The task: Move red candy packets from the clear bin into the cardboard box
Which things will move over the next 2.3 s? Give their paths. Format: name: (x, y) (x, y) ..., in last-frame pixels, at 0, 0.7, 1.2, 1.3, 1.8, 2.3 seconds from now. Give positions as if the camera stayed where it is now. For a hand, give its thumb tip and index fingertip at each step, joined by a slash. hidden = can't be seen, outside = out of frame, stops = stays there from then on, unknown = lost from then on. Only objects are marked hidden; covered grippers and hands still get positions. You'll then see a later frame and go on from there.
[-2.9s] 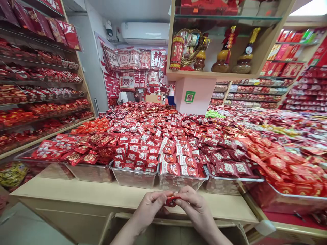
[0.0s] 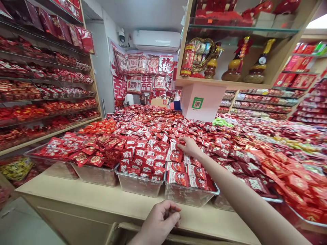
right hand: (178, 144)/(179, 141) outside outside outside (204, 243)/outside outside

